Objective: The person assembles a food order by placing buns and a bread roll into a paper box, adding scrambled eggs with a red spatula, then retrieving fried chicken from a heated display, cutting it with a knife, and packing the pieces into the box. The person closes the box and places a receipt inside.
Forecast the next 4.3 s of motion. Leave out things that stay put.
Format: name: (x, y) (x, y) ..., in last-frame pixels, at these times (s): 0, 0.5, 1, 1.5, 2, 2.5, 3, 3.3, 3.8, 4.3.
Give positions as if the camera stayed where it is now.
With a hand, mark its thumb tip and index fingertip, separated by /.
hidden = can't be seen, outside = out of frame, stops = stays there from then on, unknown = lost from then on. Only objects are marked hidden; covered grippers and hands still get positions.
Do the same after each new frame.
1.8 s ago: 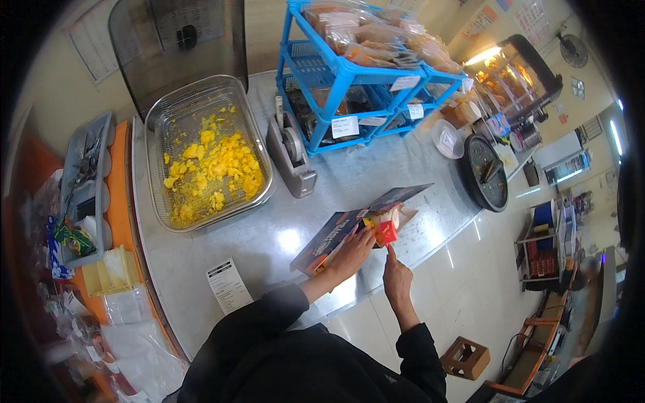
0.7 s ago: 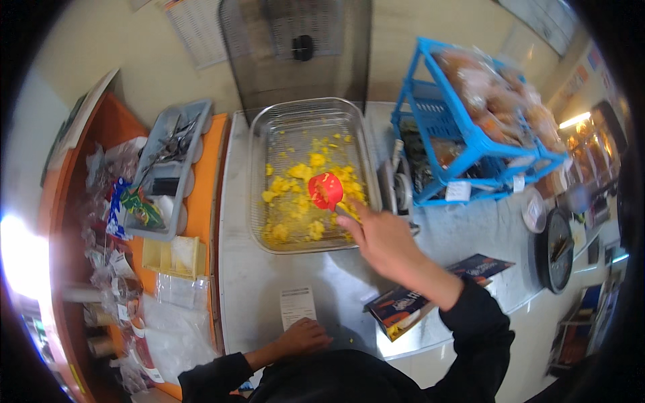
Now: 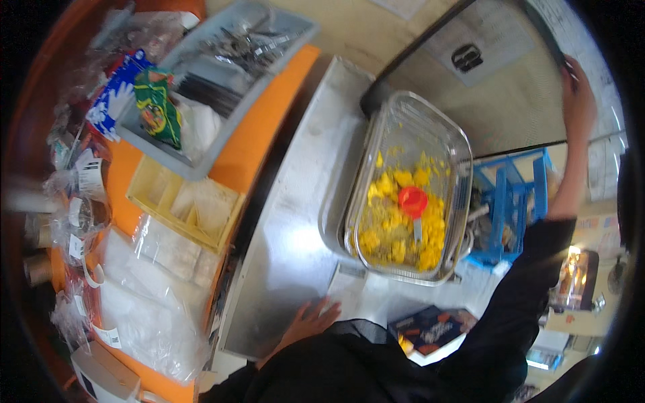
dark translucent food cover: (479, 76) (427, 220) (423, 245) stops
white paper receipt: (348, 292) (344, 311) (352, 314) (368, 317) (370, 334) (370, 334) hidden hidden hidden hidden
left hand: (325, 327)/(334, 309) (333, 328)/(334, 296) (336, 330)/(335, 300) (348, 338)/(353, 306) (354, 358)/(350, 359) (437, 393)/(440, 388) (507, 346)/(510, 343) (534, 309)/(537, 306) (527, 291)/(530, 281) (526, 288)/(527, 278)
right hand: (565, 77)/(567, 62) (397, 315)/(402, 306) (385, 342)/(398, 340) (393, 338)/(398, 336) (401, 364)/(403, 365) (456, 385)/(461, 381) (482, 366)/(484, 364) (489, 367)/(488, 365) (535, 308)/(535, 306) (525, 287)/(525, 284)

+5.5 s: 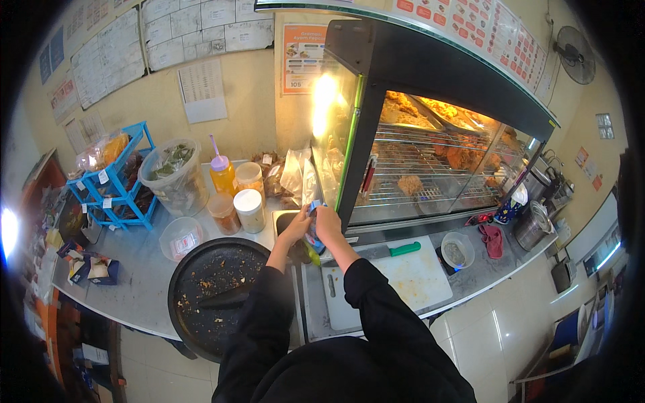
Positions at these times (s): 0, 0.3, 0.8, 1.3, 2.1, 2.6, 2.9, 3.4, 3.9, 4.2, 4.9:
left hand: (314, 217)/(312, 203) (319, 215)/(315, 203) (320, 212)/(319, 205) (320, 211)/(322, 205) (324, 213)/(325, 206) (324, 212)/(324, 203) (314, 206)/(307, 195) (432, 218)/(427, 203) (503, 234)/(504, 232) (502, 224)/(503, 215) (494, 225)/(494, 221)
right hand: (316, 217)/(317, 214) (323, 212)/(326, 202) (324, 216)/(323, 212) (328, 223)/(326, 221) (331, 218)/(332, 223) (328, 213)/(325, 212) (340, 155)/(331, 148) (455, 192)/(461, 190) (521, 238)/(518, 233) (526, 229)/(524, 239) (519, 229)/(525, 231)

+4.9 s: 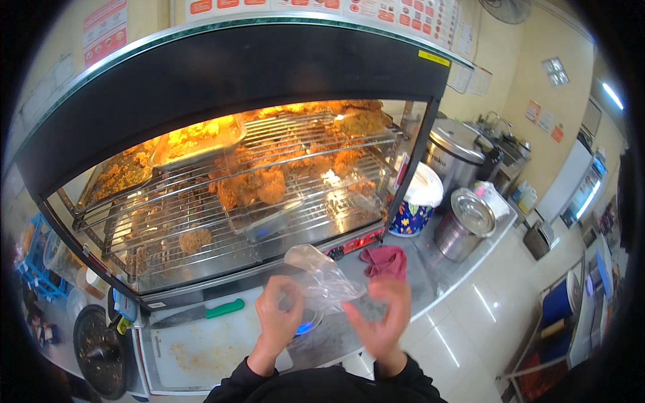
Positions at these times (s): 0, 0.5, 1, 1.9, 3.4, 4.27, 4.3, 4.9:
sliding glass door with red handle: (317, 176) (317, 176) (317, 176) (328, 169) (175, 215) stops
larger fried chicken cutlet: hidden hidden hidden hidden hidden (314, 124) (314, 124) (235, 316)
left hand: (301, 291)/(294, 288) (359, 297)/(360, 296) (377, 309)/(385, 302) (355, 318)/(360, 308) outside (226, 401)/outside (225, 400)/outside (218, 396)/(217, 400)
right hand: (343, 304)/(359, 307) (362, 267)/(350, 241) (382, 244)/(335, 246) (409, 175)/(416, 166) (331, 90)/(327, 77) (299, 128)/(293, 108) (306, 129)/(300, 109) (275, 327)/(250, 314)

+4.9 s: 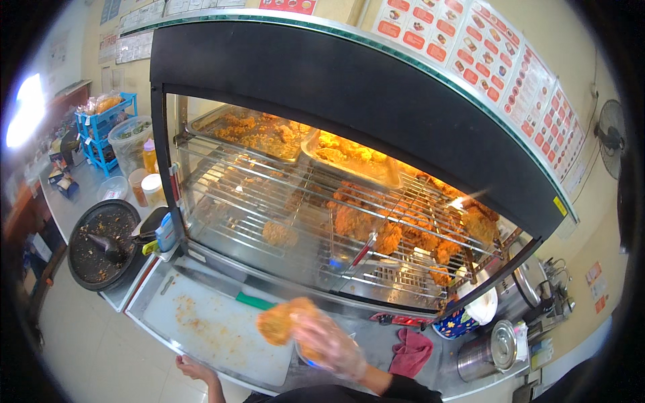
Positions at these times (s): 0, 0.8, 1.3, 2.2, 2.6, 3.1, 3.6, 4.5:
sliding glass door with red handle: (297, 207) (304, 214) (399, 243) (397, 254) stops
larger fried chicken cutlet: (279, 322) (234, 311) (234, 311) (234, 311) (204, 331) stops
smaller fried chicken cutlet: (310, 348) (261, 332) stops
green-handled knife: (230, 292) (230, 292) (230, 292) (230, 292) (230, 292) (239, 291) (199, 325) (201, 330)
left hand: (182, 357)/(177, 358) (180, 355)/(177, 355) (176, 352)/(171, 354) (164, 340)/(151, 342) (107, 321)/(94, 319) (119, 319)/(99, 311) (207, 294)/(204, 273) (214, 290)/(212, 273)
right hand: (305, 351)/(296, 330) (360, 249)/(363, 245) (439, 273)/(444, 267) (248, 315)/(257, 297) (217, 320)/(224, 307) (243, 301)/(245, 293) (217, 346)/(224, 350) (218, 353)/(224, 351)

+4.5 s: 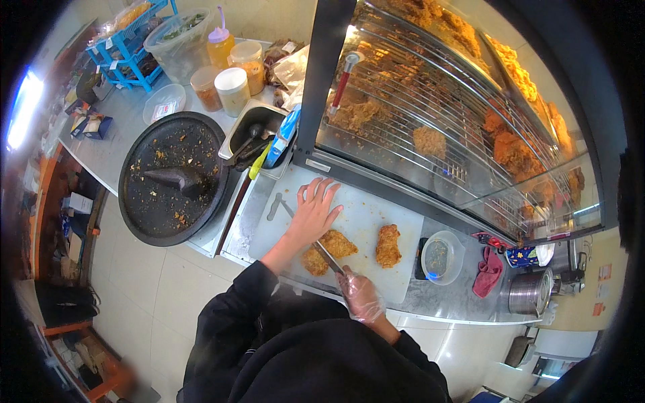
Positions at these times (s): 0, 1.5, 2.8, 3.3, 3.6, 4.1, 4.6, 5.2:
smaller fried chicken cutlet: (388, 246) (388, 246) (388, 246) (388, 246) (388, 246) (373, 274) (397, 273) (394, 271)
green-handled knife: (331, 260) (327, 256) (335, 255) (380, 233) (382, 235) (391, 243) (389, 261) (391, 271)
left hand: (339, 208)/(335, 187) (334, 209)/(335, 198) (347, 215)/(343, 214) (363, 196)/(368, 189) (353, 249)/(357, 240) (369, 291)/(365, 267) (389, 268)/(396, 254) (405, 240)/(404, 234)
right hand: (338, 278)/(343, 274) (340, 273)/(345, 271) (342, 277)/(345, 281) (378, 267)/(388, 263) (384, 269)/(392, 257) (393, 280)/(398, 280) (393, 295)/(398, 294) (388, 292)/(394, 288)

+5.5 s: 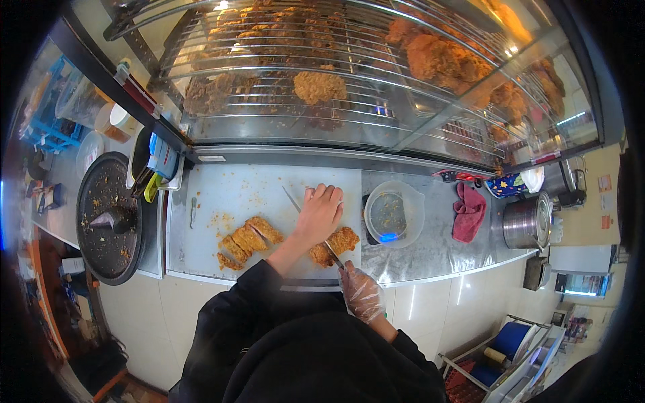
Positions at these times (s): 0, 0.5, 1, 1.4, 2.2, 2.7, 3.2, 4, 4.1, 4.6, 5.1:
larger fried chicken cutlet: (248, 242) (248, 242) (248, 242) (248, 242) (248, 242) (248, 242) (248, 242) (235, 242) (237, 236) (250, 203) (97, 237)
green-handled knife: (329, 247) (325, 244) (316, 251) (343, 235) (352, 238) (343, 229) (310, 201) (259, 194) (259, 194) (259, 194) hidden
clear plastic measuring cup: (393, 214) (393, 214) (393, 214) (393, 214) (393, 214) (393, 214) (398, 214) (295, 216) stops
left hand: (343, 206)/(341, 200) (340, 198)/(339, 193) (333, 216)/(331, 210) (362, 192)/(360, 187) (358, 198)/(354, 196) (337, 193)/(332, 192) (225, 203)/(225, 201) (153, 303)/(158, 302) (154, 303)/(158, 303) (120, 306)/(122, 305) (74, 289)/(74, 287)
right hand: (342, 273)/(347, 270) (342, 266)/(346, 261) (332, 278)/(337, 275) (354, 262)/(359, 257) (352, 259)/(355, 261) (348, 248)/(351, 246) (329, 208)/(342, 195) (239, 249)/(242, 222) (242, 243)/(243, 218) (249, 206)/(265, 182) (93, 229)/(110, 197)

